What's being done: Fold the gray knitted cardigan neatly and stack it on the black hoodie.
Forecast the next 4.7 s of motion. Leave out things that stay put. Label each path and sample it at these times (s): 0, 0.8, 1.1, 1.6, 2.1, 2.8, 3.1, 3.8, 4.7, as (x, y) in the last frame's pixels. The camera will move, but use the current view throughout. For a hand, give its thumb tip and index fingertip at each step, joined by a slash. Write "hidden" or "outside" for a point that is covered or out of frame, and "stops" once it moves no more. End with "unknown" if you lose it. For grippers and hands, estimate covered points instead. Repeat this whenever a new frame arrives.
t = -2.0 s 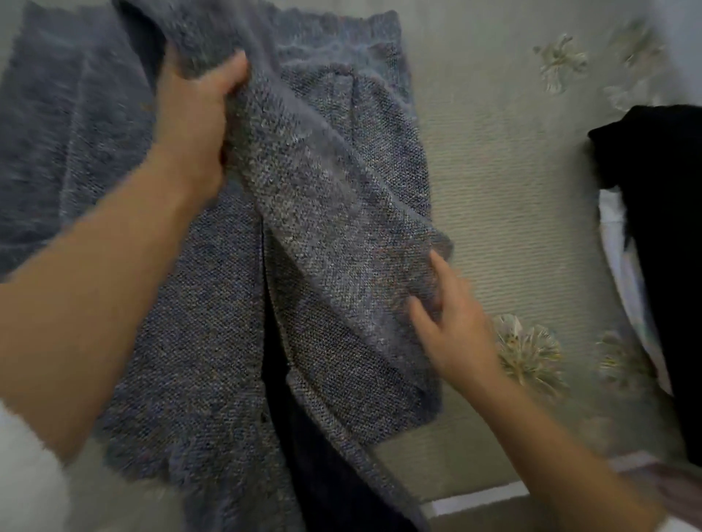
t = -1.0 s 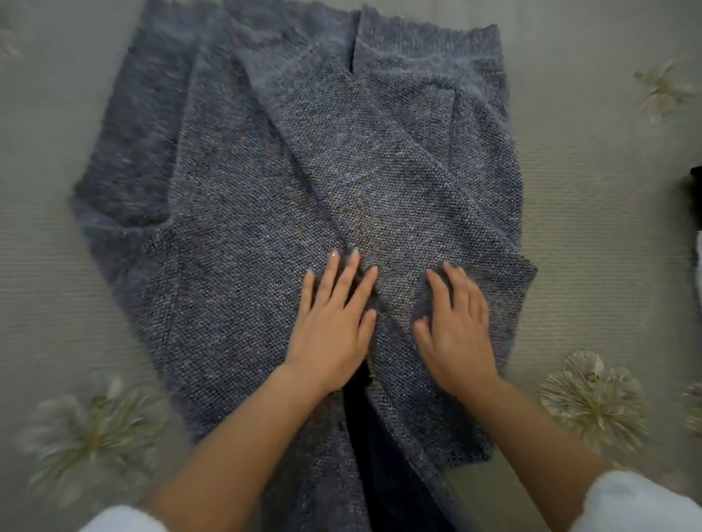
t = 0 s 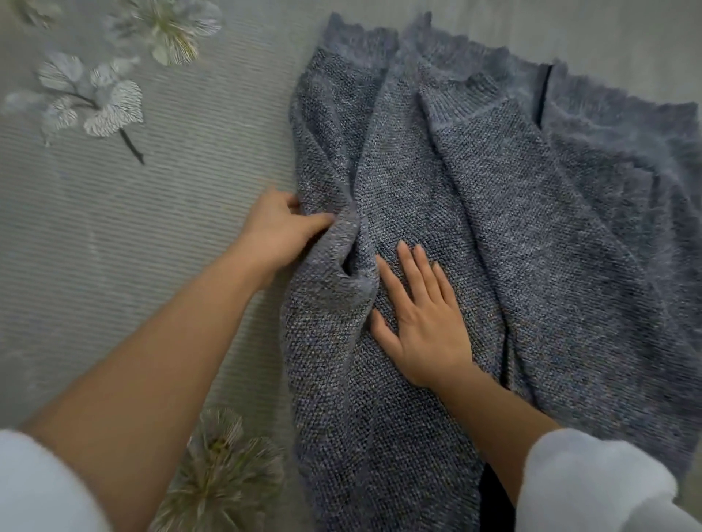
gray knitted cardigan: (488, 285) (474, 320) (486, 346) (510, 322) (500, 309) (501, 314) (509, 331) (511, 404) (536, 331)
left hand: (346, 217)/(327, 211) (160, 256)/(164, 259) (132, 233)/(110, 230) (424, 380)/(425, 327) (410, 364)/(401, 307) (407, 363)/(399, 307) (418, 389)/(406, 326) outside (487, 454)/(492, 389)
right hand: (371, 308)/(381, 254) (346, 325)/(362, 261) (327, 357)/(326, 296) (517, 295)/(562, 254) (486, 156)/(476, 153) (633, 225)/(700, 189) (519, 384)/(531, 329) outside (540, 461)/(561, 403)

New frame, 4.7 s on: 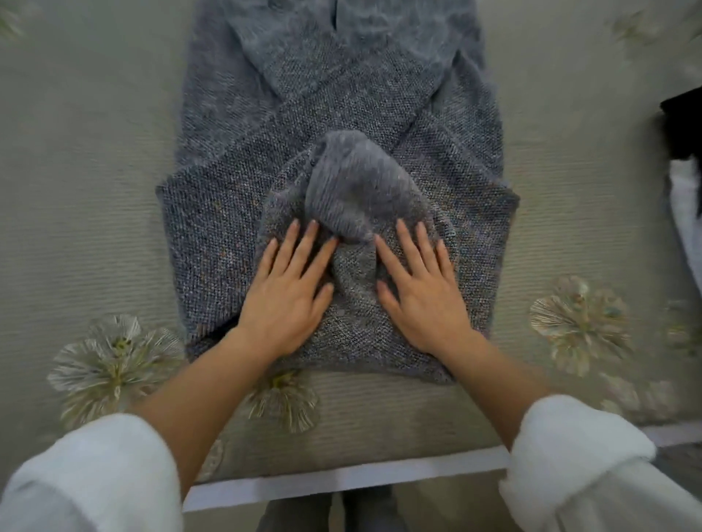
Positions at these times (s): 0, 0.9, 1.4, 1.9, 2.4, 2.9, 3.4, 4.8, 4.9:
gray knitted cardigan: (340, 176) (341, 160) (386, 290) (401, 366) (370, 292) (369, 282) (366, 281) (684, 261) outside
left hand: (333, 283)/(330, 236) (280, 330)/(325, 277) outside (294, 431)/(308, 391) (277, 158)/(274, 137) (361, 234)/(353, 200) (348, 220)/(331, 184) (657, 136)/(619, 107) outside
right hand: (379, 280)/(382, 230) (428, 332)/(390, 281) (573, 489)/(504, 460) (602, 397)/(568, 365) (457, 166)/(464, 155) (434, 170)/(451, 142) (424, 200)/(414, 177) outside outside

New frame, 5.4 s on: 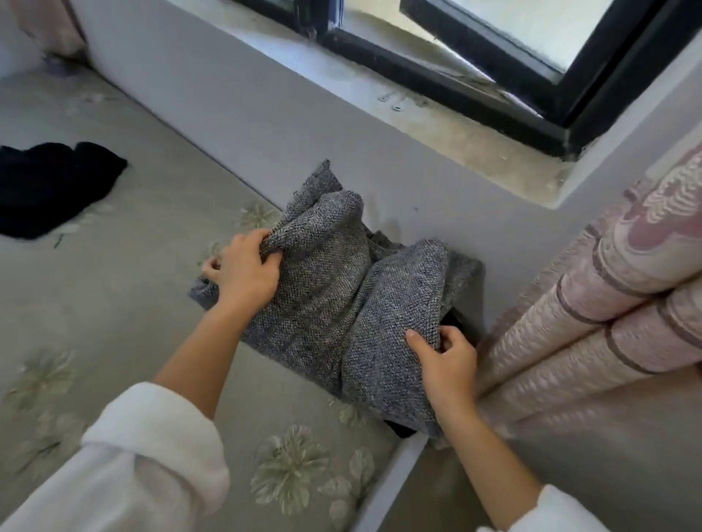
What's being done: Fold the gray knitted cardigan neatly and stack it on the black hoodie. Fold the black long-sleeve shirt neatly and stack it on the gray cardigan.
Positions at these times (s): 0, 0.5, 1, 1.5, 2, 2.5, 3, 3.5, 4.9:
gray knitted cardigan: (346, 302) (353, 323) (359, 321) (359, 290) stops
left hand: (273, 246)/(274, 231) (342, 312)/(326, 287) (356, 329)/(336, 300) (239, 413)/(221, 384) outside unknown
right hand: (408, 329)/(416, 330) (414, 330)/(419, 348) (430, 344)/(452, 352) (306, 387)/(320, 345) outside unknown

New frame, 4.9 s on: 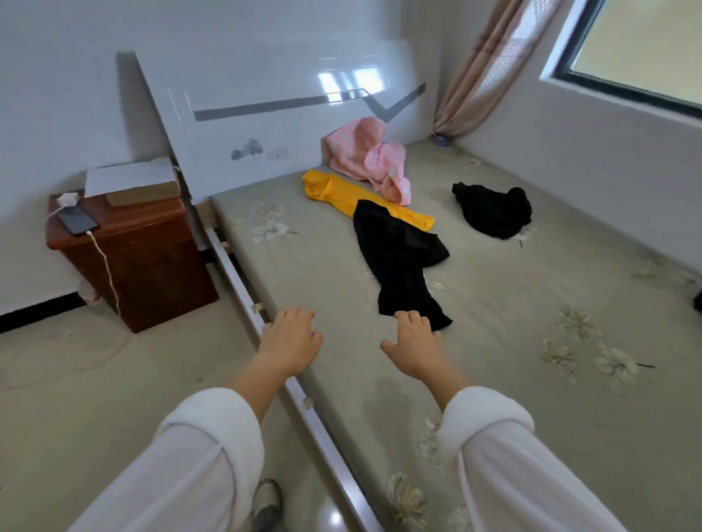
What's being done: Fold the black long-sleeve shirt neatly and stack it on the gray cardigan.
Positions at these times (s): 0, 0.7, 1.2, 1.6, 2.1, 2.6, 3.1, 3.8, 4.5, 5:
black long-sleeve shirt with tan lining: (398, 258) (398, 258) (398, 258) (387, 254) (368, 261) (363, 257) (363, 272) (400, 304) (479, 334) (487, 318)
left hand: (317, 327)/(312, 308) (350, 258)/(353, 252) (365, 239)/(371, 229) (367, 244)/(369, 247) (344, 248)/(356, 231) (333, 247)/(334, 241) (342, 250)/(331, 254) (375, 300)/(365, 319) (433, 227)/(433, 222) (438, 194)/(445, 196)
right hand: (382, 338)/(396, 313) (395, 285)/(409, 284) (396, 258)/(410, 255) (397, 254)/(403, 252) (372, 275)/(387, 264) (346, 269)/(369, 261) (350, 261)/(348, 263) (421, 246)/(416, 240) (617, 335)/(601, 331) (618, 311)/(620, 323)

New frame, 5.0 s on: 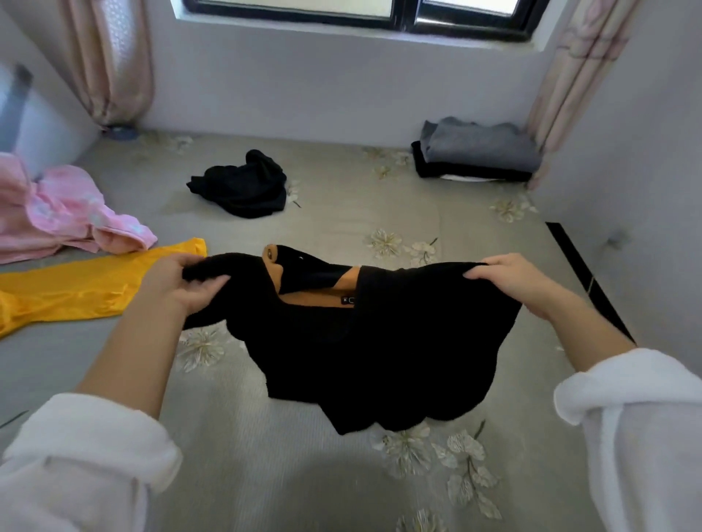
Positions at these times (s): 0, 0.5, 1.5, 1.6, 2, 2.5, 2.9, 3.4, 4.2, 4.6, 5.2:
black long-sleeve shirt with tan lining: (362, 340) (348, 230) (342, 351) (342, 351) (344, 353) (347, 360) (348, 359) (351, 362) (348, 360) (344, 356) (342, 356)
left hand: (208, 260)/(219, 257) (221, 147)/(203, 131) (255, 454)/(250, 462) (268, 466)/(270, 465) (303, 436)/(302, 435) (317, 485)/(304, 480) (330, 487)/(327, 452) (347, 514)/(357, 483) (301, 281)/(292, 275) (282, 270)/(283, 273) (315, 280)/(305, 267)
right hand: (464, 277)/(469, 285) (499, 164)/(484, 164) (434, 457)/(446, 443) (409, 465)/(410, 468) (376, 428)/(377, 426) (387, 489)/(396, 492) (362, 469)/(380, 456) (373, 487)/(367, 481) (390, 280)/(393, 272) (399, 273)/(401, 273) (396, 276)/(407, 264)

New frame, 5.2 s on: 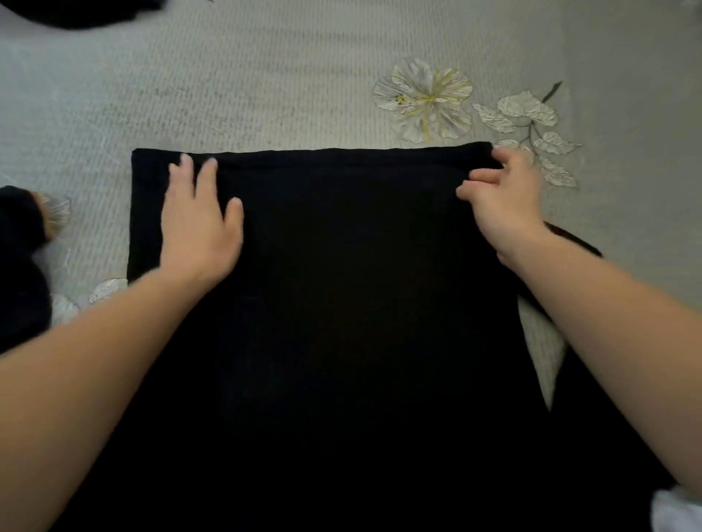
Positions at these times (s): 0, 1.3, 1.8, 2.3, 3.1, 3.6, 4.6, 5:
black long-sleeve shirt with tan lining: (324, 356) (315, 448) (318, 423) (327, 399) (322, 407) (326, 404) (310, 445) (292, 459)
left hand: (237, 200)/(209, 162) outside/(544, 515) outside (319, 301)/(286, 310) (149, 234)/(181, 213) (255, 370)/(214, 307) outside outside
right hand: (460, 187)/(489, 149) outside (509, 496)/(497, 451) (459, 531)/(477, 443) (457, 524)/(479, 440) (457, 526)/(479, 443) outside outside

